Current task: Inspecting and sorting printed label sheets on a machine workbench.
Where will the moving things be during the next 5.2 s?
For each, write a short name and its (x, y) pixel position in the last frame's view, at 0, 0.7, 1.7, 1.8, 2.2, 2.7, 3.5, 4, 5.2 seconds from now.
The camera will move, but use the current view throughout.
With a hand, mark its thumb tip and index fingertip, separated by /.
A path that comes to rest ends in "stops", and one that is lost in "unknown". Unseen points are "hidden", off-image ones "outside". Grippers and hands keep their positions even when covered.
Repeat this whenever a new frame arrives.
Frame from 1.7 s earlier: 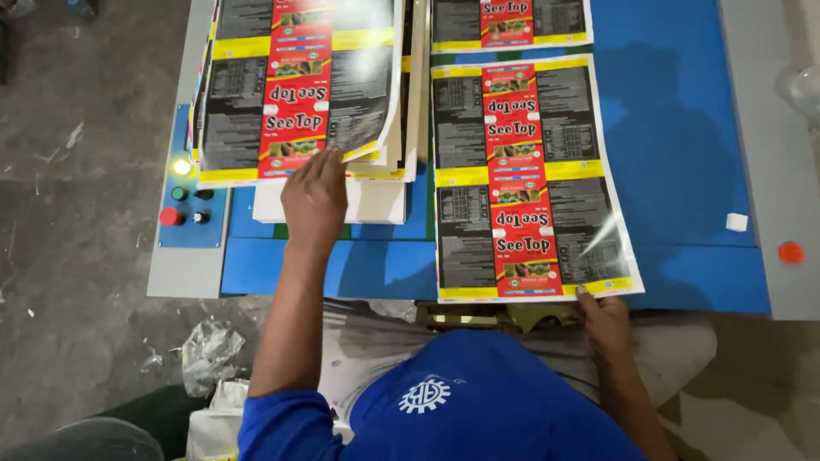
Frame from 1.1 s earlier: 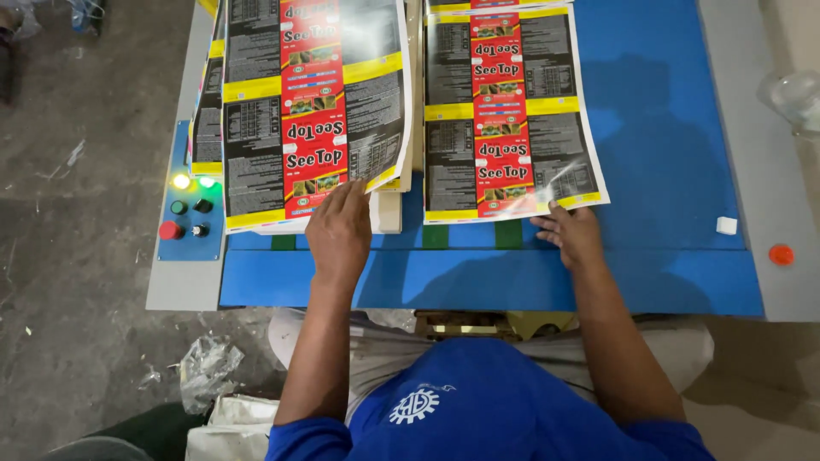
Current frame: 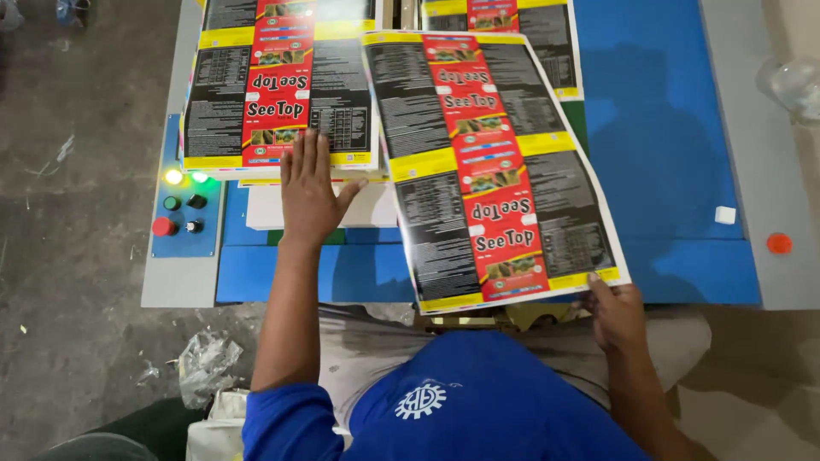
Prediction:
SeeTop printed label sheet: (487, 155) (499, 151) (495, 42) (495, 42) (495, 42) (495, 42) hidden hidden hidden
SeeTop printed label sheet: (283, 36) (287, 70) (363, 126) (374, 129) (487, 154) (507, 175) (477, 67) (477, 67) hidden
SeeTop printed label sheet: hidden (254, 35) (254, 35) (254, 35) (254, 35) (294, 53) (305, 84) (389, 128) (489, 151)
SeeTop printed label sheet: hidden hidden hidden hidden hidden hidden (201, 59) (201, 59) (310, 78)
left hand: (356, 176)/(322, 138) (343, 186)/(341, 167) (477, 258)/(475, 227) (466, 247)/(459, 216) (359, 177)/(328, 137) (340, 173)/(339, 163) (397, 212)/(395, 200) (451, 232)/(446, 207) (368, 191)/(367, 176)
right hand: (591, 275)/(587, 268) (583, 259)/(582, 253) (500, 235)/(494, 220) (520, 234)/(517, 219) (595, 278)/(596, 269) (597, 293)/(597, 281) (553, 229)/(555, 214) (535, 240)/(528, 237) (585, 263)/(582, 260)

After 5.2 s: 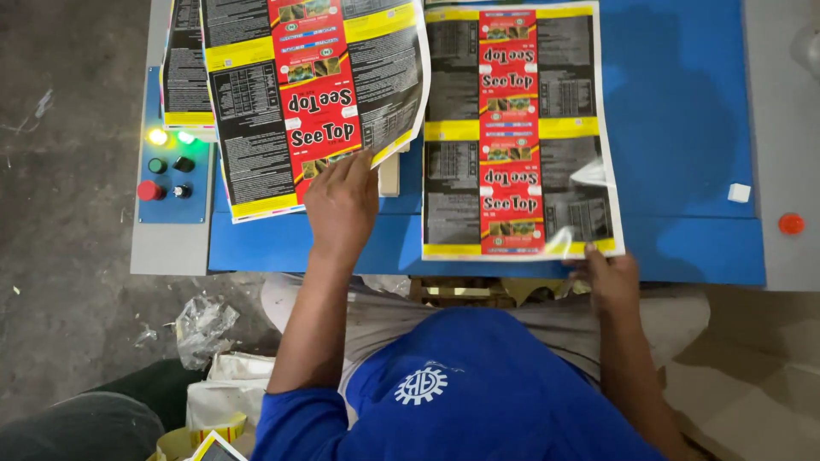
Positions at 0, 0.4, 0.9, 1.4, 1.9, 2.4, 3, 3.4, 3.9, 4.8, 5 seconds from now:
SeeTop printed label sheet: (509, 128) (546, 11) (546, 11) (546, 11) (546, 11) hidden hidden hidden hidden hidden hidden
SeeTop printed label sheet: (309, 40) (307, 42) (397, 84) (507, 133) (527, 159) (510, 109) (552, 24) (552, 24) (552, 24) hidden hidden
SeeTop printed label sheet: (186, 38) (186, 38) (186, 38) (186, 38) (297, 23) (309, 42) (381, 81) (458, 109) (532, 155) (506, 99) (556, 0)
SeeTop printed label sheet: hidden hidden hidden hidden (183, 34) (183, 34) (183, 34) (183, 34) (285, 5) (296, 40) (306, 54)
left hand: (369, 168)/(368, 152) (369, 174)/(371, 156) (481, 241)/(483, 207) (352, 147)/(313, 100) (341, 157)/(343, 137) (376, 167)/(375, 148) (459, 226)/(466, 195) (388, 161)/(377, 128) (333, 158)/(325, 127) (358, 168)/(357, 141) (374, 190)/(375, 159)
right hand: (589, 246)/(585, 243) (584, 199)/(584, 192) (517, 218)/(510, 207) (601, 265)/(599, 257) (607, 285)/(605, 276) (578, 222)/(577, 215) (514, 230)/(507, 206) (571, 238)/(565, 235) (613, 285)/(613, 275) (577, 204)/(572, 200) (574, 217)/(575, 204)

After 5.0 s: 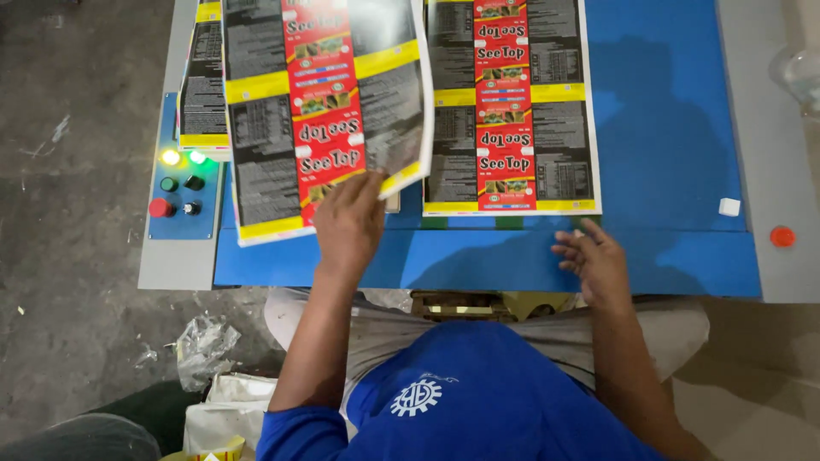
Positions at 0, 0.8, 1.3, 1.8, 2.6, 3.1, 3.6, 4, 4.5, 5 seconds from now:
SeeTop printed label sheet: (322, 74) (482, 137) (520, 181) (512, 150) (539, 40) (539, 40) (539, 40) (539, 40) hidden hidden
SeeTop printed label sheet: (205, 45) (205, 45) (297, 30) (322, 51) (383, 96) (476, 130) (520, 176) (511, 167) (506, 101) (511, 50)
SeeTop printed label sheet: hidden hidden hidden (273, 17) (273, 17) (273, 17) (308, 38) (326, 57) (311, 65) (385, 115)
left hand: (380, 202)/(382, 173) (366, 151)/(337, 116) (331, 160)/(333, 144) (376, 175)/(377, 160) (469, 238)/(469, 218) (356, 148)/(336, 123) (329, 166)/(332, 148) (368, 182)/(367, 168) (369, 187)/(368, 172) (479, 254)/(478, 227)
right hand: (574, 232)/(576, 219) (581, 263)/(584, 250) (600, 298)/(602, 287) (580, 264)/(586, 253) (509, 242)/(502, 219) (578, 258)/(578, 245) (600, 297)/(600, 285) (591, 284)/(591, 277) (587, 216)/(586, 208) (505, 238)/(498, 220)

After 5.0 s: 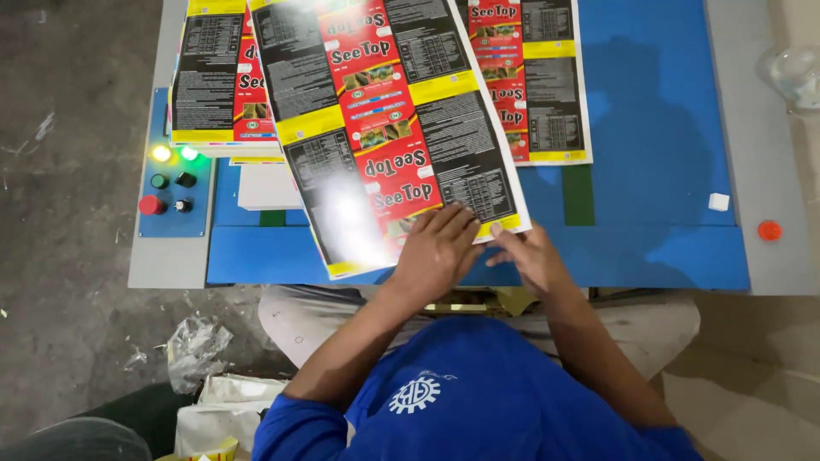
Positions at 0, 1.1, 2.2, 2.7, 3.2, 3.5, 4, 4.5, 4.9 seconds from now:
SeeTop printed label sheet: (377, 108) (516, 168) (494, 58) (494, 58) (494, 58) hidden hidden hidden hidden
SeeTop printed label sheet: (233, 19) (302, 40) (349, 87) (446, 118) (520, 168) (511, 167) (497, 109) (498, 51) (498, 51)
SeeTop printed label sheet: hidden (211, 36) (211, 36) (211, 36) (290, 28) (310, 40) (296, 43) (342, 89) (416, 125)
left hand: (474, 247)/(472, 221) (346, 165)/(344, 148) (447, 224)/(443, 205) (366, 164)/(355, 139) (335, 156)/(327, 136) (339, 157)/(336, 144) (338, 168)/(337, 157) (439, 220)/(432, 203) (400, 194)/(396, 178)
right hand: (499, 231)/(492, 214) (604, 293)/(602, 282) (510, 235)/(504, 216) (568, 244)/(566, 231) (612, 292)/(610, 281) (601, 290)/(597, 279) (579, 215)/(574, 213) (518, 230)/(515, 209) (542, 236)/(538, 227)

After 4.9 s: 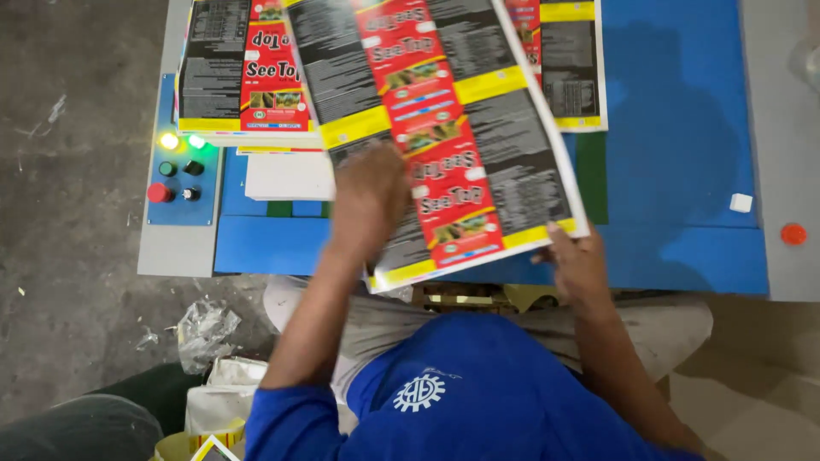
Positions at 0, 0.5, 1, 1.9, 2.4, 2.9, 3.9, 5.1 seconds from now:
SeeTop printed label sheet: (424, 109) (534, 151) (516, 139) (533, 46) (533, 46) (533, 46) hidden hidden
SeeTop printed label sheet: (265, 19) (265, 19) (280, 24) (330, 2) outside outside (541, 93) outside
left hand: (406, 181)/(403, 165) (349, 108)/(335, 76) (336, 111)/(336, 98) (351, 124)/(355, 105) (354, 125)/(358, 107) (357, 127)/(361, 107) (373, 138)/(346, 95) (381, 150)/(384, 130)
right hand: (551, 226)/(547, 217) (627, 269)/(629, 258) (598, 253)/(600, 247) (510, 90)/(488, 114) (492, 94)/(476, 116) (499, 98)/(482, 120) (616, 228)/(612, 221) (506, 160)/(503, 144)

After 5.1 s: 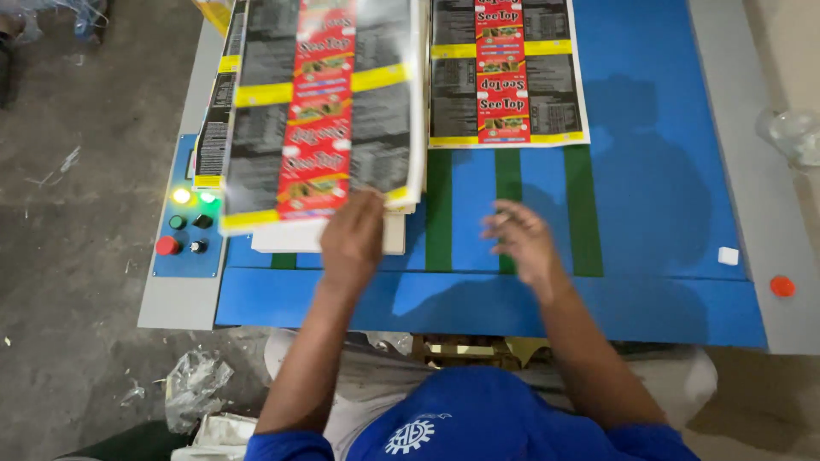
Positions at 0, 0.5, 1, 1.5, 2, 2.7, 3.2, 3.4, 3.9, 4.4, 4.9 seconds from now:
SeeTop printed label sheet: (322, 86) (474, 146) (513, 174) (504, 105) (504, 84) (504, 84) hidden hidden hidden hidden hidden
SeeTop printed label sheet: (224, 77) (224, 77) (304, 54) (305, 69) (358, 129) (508, 185) (504, 175) (492, 148) (489, 90) stops
SeeTop printed label sheet: hidden hidden hidden hidden (250, 64) (250, 64) (322, 80) (320, 87) (333, 111) (415, 141) (529, 190)
left hand: (378, 216)/(380, 198) (397, 214)/(399, 191) (352, 184)/(350, 169) (349, 187)/(348, 176) (445, 258)/(446, 238) (366, 178)/(338, 136) (358, 196)/(359, 179) (363, 204)/(364, 185) (384, 223)/(385, 205) (453, 248)/(453, 221) (358, 180)/(347, 151)
right hand: (500, 221)/(498, 205) (574, 281)/(567, 277) (597, 290)/(592, 284) (579, 196)/(572, 196) (490, 261)/(482, 245) (615, 314)/(611, 303) (600, 290)/(595, 286) (586, 244)/(581, 242) (571, 233)/(573, 221) (539, 260)/(536, 250) (628, 325)/(627, 316)

